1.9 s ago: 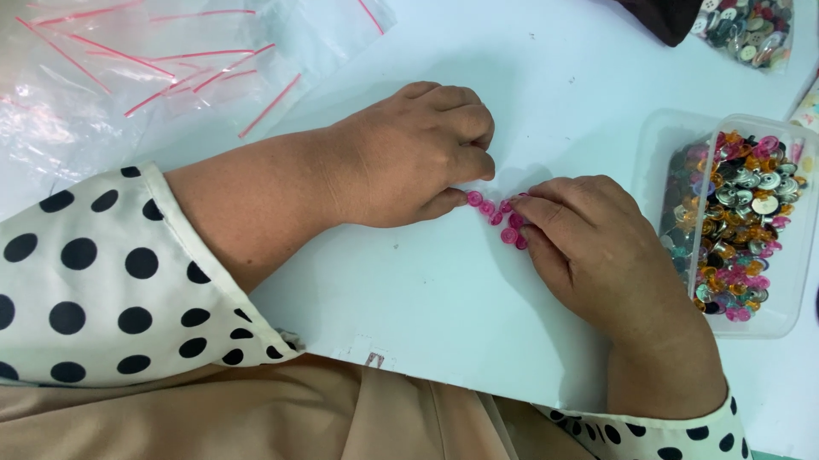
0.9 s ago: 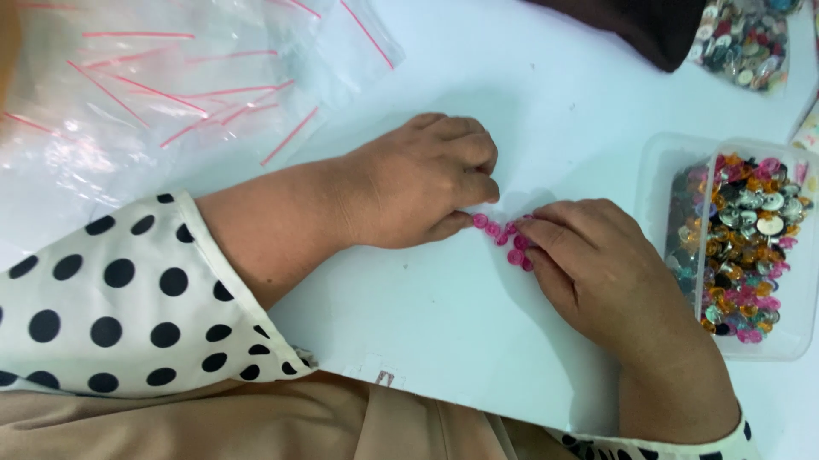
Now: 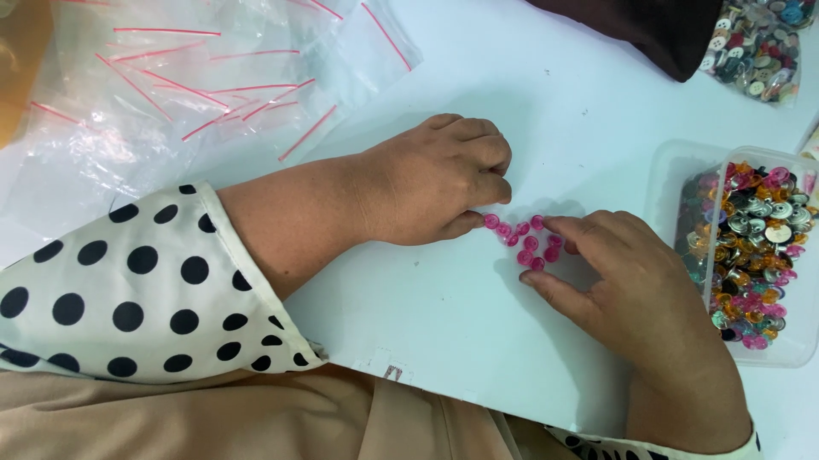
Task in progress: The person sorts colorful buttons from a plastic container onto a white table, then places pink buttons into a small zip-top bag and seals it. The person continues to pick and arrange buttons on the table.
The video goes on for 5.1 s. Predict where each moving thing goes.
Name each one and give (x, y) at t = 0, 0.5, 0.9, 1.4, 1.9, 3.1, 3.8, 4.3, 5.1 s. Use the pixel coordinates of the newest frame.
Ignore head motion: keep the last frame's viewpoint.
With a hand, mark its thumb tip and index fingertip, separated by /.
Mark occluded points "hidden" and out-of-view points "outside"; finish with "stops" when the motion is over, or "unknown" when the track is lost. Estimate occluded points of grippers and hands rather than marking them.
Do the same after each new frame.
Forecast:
right hand: (530, 274)/(547, 225) (538, 261)/(549, 216) (532, 269)/(538, 208) (534, 263)/(537, 222) (541, 259)/(541, 224) (545, 255)/(546, 218) (545, 257)/(544, 222) (555, 248)/(554, 214) (541, 263)/(543, 224)

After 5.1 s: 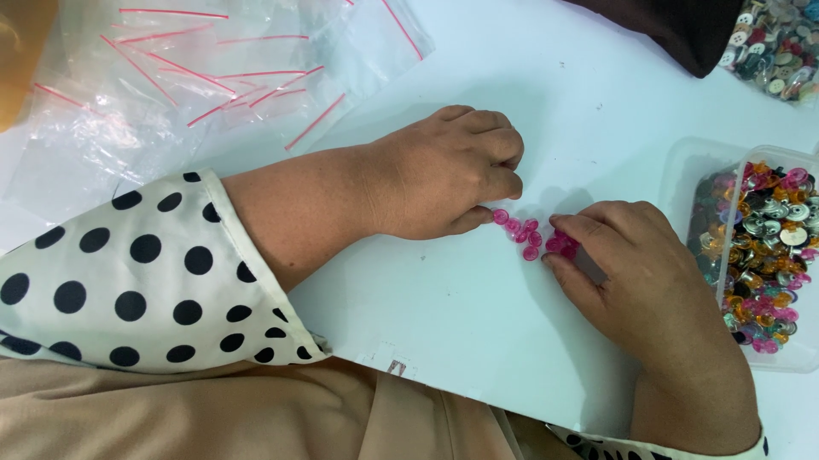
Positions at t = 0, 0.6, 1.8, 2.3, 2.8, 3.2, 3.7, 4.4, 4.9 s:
right hand: (552, 258)/(556, 218) (552, 256)/(557, 219) (551, 263)/(554, 222) (550, 264)/(552, 222) (549, 262)/(553, 223) (624, 224)/(603, 206) (562, 263)/(563, 220) (552, 250)/(547, 220) (592, 211)/(590, 178)

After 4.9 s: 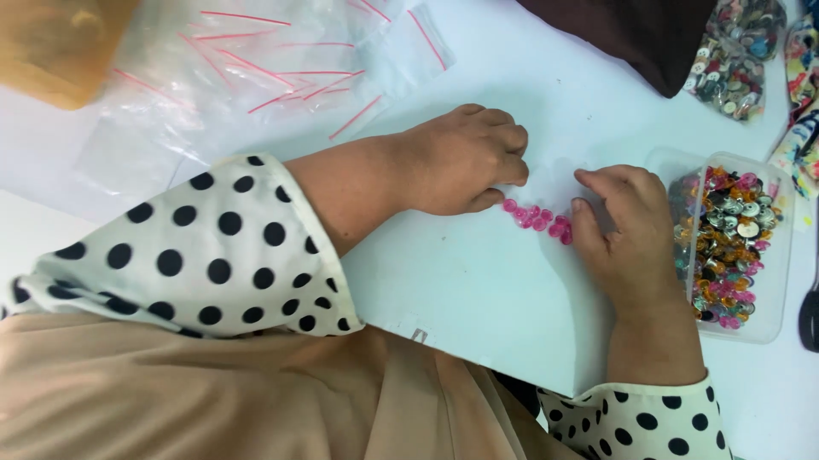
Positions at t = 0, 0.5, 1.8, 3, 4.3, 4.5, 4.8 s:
small clear zip-top bag: hidden hidden (584, 145) (576, 165) (541, 183) (538, 168) (540, 159)
left hand: (494, 198)/(512, 184) (410, 361)/(421, 345) (537, 181)/(546, 51) (543, 171)/(538, 169) (544, 225)/(581, 161) (549, 212)/(575, 144) (550, 203)/(569, 132)
right hand: (584, 199)/(582, 172) (451, 284)/(458, 257) (580, 179)/(565, 184) (591, 206)/(600, 180) (570, 201)/(554, 197) (614, 190)/(612, 167) (564, 235)/(567, 203)

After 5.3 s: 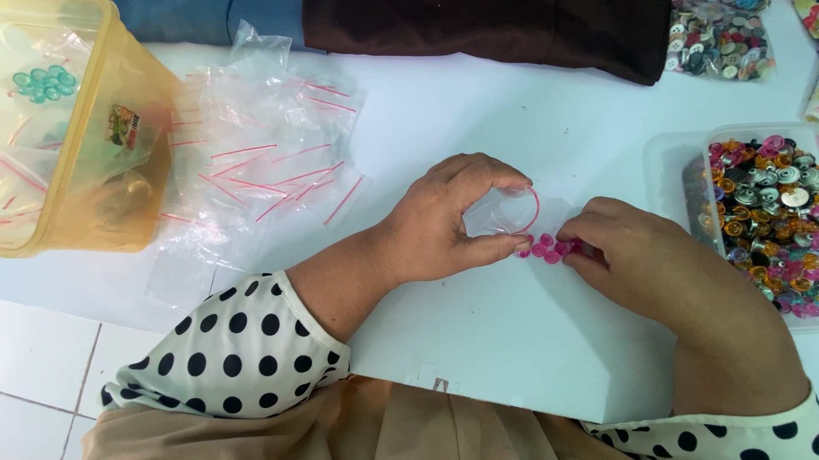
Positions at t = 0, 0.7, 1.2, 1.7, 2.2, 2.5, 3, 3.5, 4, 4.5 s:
small clear zip-top bag: (504, 212) (512, 235) (511, 243) (510, 246) (510, 248) (512, 247) (513, 244) (511, 240) (497, 187) (504, 212)
bunch of pink buttons: (549, 248) (547, 249) (536, 242) (534, 244) (532, 246) (526, 245) (540, 250) (528, 244) (533, 248) (538, 250)
left hand: (526, 244)/(521, 187) (530, 267)/(537, 215) (526, 273)/(539, 222) (524, 278)/(539, 225) (525, 279)/(540, 229) (526, 280)/(542, 226) (525, 277)/(537, 223) (524, 277)/(536, 218) (512, 227)/(505, 155) (525, 250)/(526, 181)
right hand: (570, 256)/(558, 248) (569, 222)/(565, 222) (554, 248)/(538, 246) (551, 242)/(538, 247) (544, 244)/(535, 246) (542, 242)/(540, 244) (560, 250)/(564, 247) (545, 244)/(547, 244) (556, 261)/(548, 223) (548, 252)/(539, 246)

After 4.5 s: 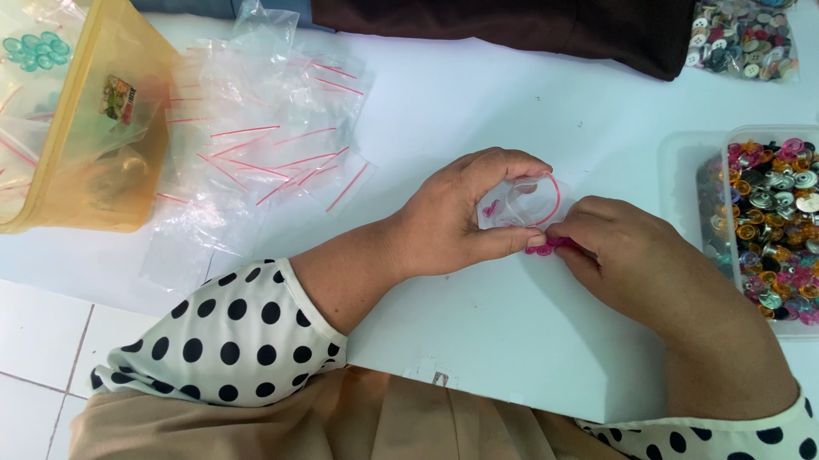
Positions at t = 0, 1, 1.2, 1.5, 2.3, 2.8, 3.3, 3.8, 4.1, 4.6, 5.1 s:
small clear zip-top bag: (518, 203) (526, 233) (526, 235) (528, 237) (523, 240) (523, 241) (522, 242) (523, 240) (527, 231) (513, 159) (517, 197)
bunch of pink buttons: (548, 244) (547, 238) (549, 237) (549, 239) (545, 238) (545, 238) (540, 240) (540, 241) (543, 240) (533, 240) (489, 207)
left hand: (538, 243)/(542, 172) (534, 271)/(556, 210) (534, 274)/(557, 212) (534, 274)/(557, 215) (533, 275)/(555, 220) (532, 275)/(554, 218) (531, 276)/(553, 221) (532, 276)/(556, 219) (536, 269)/(555, 209) (525, 196)/(520, 130) (537, 241)/(541, 165)
right hand: (558, 246)/(549, 239) (569, 240)/(561, 242) (571, 235)/(560, 238) (568, 245)/(561, 243) (561, 237)/(552, 238) (559, 240)/(549, 237) (558, 239)/(547, 239) (566, 231)/(555, 235) (569, 238)/(565, 240) (542, 261)/(541, 230) (601, 199)/(600, 195)

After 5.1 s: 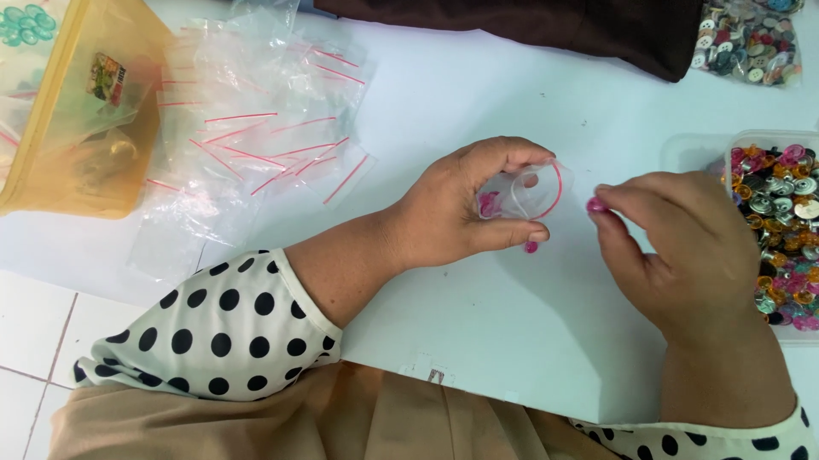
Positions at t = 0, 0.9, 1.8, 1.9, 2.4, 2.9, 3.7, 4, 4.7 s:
small clear zip-top bag: (520, 193) (528, 198) (527, 219) (518, 185) (504, 165) (512, 198) (504, 157) (509, 160) (497, 168)
bunch of pink buttons: (490, 203) (499, 211) (510, 220) (496, 198) (483, 185) (491, 209) hidden hidden hidden
left hand: (538, 238)/(545, 162) (544, 242)/(552, 168) (543, 265)/(556, 196) (539, 228)/(541, 159) (527, 204)/(522, 129) (525, 243)/(532, 171) (491, 159)/(528, 126) (485, 160)/(535, 121) (505, 174)/(534, 146)
right hand: (604, 197)/(603, 194) (524, 252)/(534, 235) (581, 224)/(591, 211) (578, 213)/(580, 198) (501, 236)/(493, 232) (577, 178)/(588, 170) (557, 184)/(557, 122) (536, 167)/(542, 119) (531, 164)/(532, 168)

